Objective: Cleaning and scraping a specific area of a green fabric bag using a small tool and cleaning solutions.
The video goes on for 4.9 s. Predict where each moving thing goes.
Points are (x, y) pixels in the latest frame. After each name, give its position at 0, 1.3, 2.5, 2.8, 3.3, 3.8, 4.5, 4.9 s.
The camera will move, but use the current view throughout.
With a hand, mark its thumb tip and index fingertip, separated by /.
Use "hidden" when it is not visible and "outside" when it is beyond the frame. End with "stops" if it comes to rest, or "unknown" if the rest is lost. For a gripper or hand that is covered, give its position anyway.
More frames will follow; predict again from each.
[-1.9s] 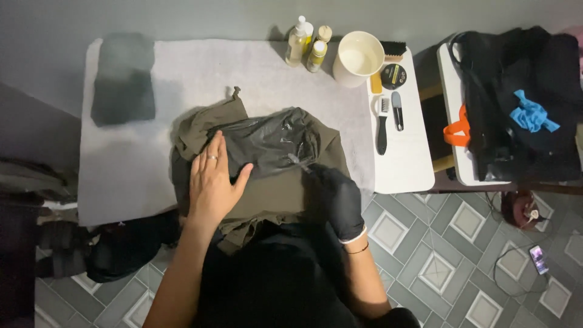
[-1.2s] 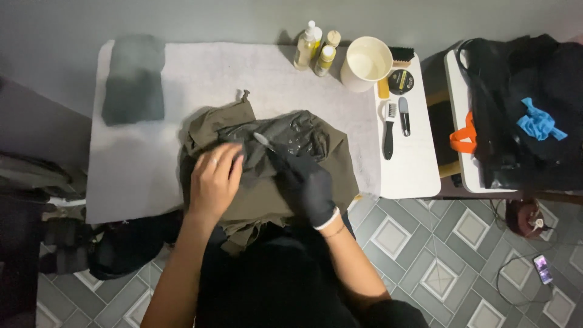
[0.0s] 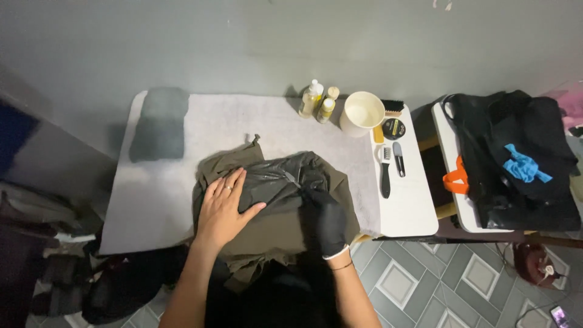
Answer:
small clear toothbrush: (299, 187) (286, 194) (285, 189) (287, 193) hidden hidden (297, 190) (287, 197)
right hand: (306, 198)/(302, 191) (309, 205)/(327, 160) (291, 200)/(289, 188) (301, 209)/(293, 194) (308, 209)/(308, 194) (291, 216)/(288, 200) (308, 208)/(300, 192) (297, 216)/(293, 199)

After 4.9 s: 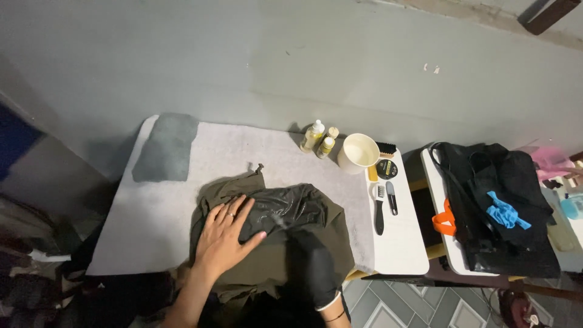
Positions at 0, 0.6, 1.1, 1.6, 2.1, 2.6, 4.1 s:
small clear toothbrush: (286, 228) (310, 199) (309, 186) (310, 186) (317, 183) (316, 184) (367, 155)
left hand: (263, 234)/(253, 199) (251, 197)/(250, 191) (251, 197)/(247, 199) (254, 193)/(250, 199) (263, 186)/(257, 186) (270, 199)/(260, 180) (326, 240)/(324, 206)
right hand: (296, 248)/(292, 230) (320, 221)/(315, 201) (313, 199)/(313, 193) (307, 208)/(311, 196) (321, 193)/(319, 185) (321, 197)/(319, 187) (371, 161)/(369, 156)

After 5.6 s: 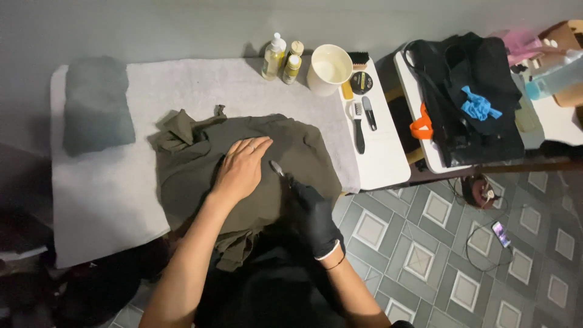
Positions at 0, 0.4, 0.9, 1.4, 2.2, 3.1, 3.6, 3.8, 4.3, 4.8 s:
small clear toothbrush: (284, 177) (288, 178) (311, 173) (280, 175) (292, 170) (297, 171) (313, 170) (301, 168) (309, 163) (313, 165)
left hand: (257, 154)/(269, 143) (259, 156)/(271, 145) (280, 181)/(273, 147) (282, 197)/(275, 139) (287, 199)/(278, 138) (293, 197)/(280, 143) (297, 195)/(294, 137) (300, 191)/(294, 137) (299, 188)/(292, 136) (300, 191)/(298, 134)
right hand: (287, 217)/(291, 183) (299, 199)/(300, 185) (313, 191)/(310, 178) (301, 189)/(301, 173) (292, 180)/(285, 172) (302, 180)/(301, 177) (318, 185)/(318, 174) (307, 186)/(308, 178) (317, 179)/(314, 170) (318, 180)/(318, 171)

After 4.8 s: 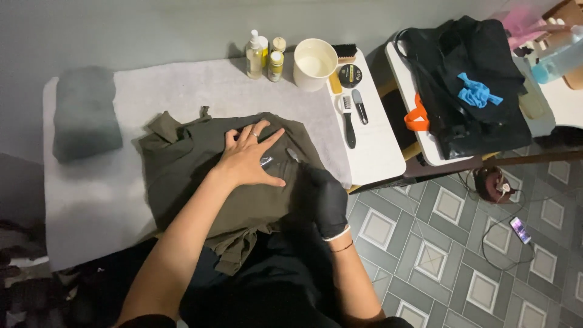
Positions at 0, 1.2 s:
small clear toothbrush: (300, 162) (282, 160)
right hand: (305, 177)/(306, 168) (285, 177)/(282, 162)

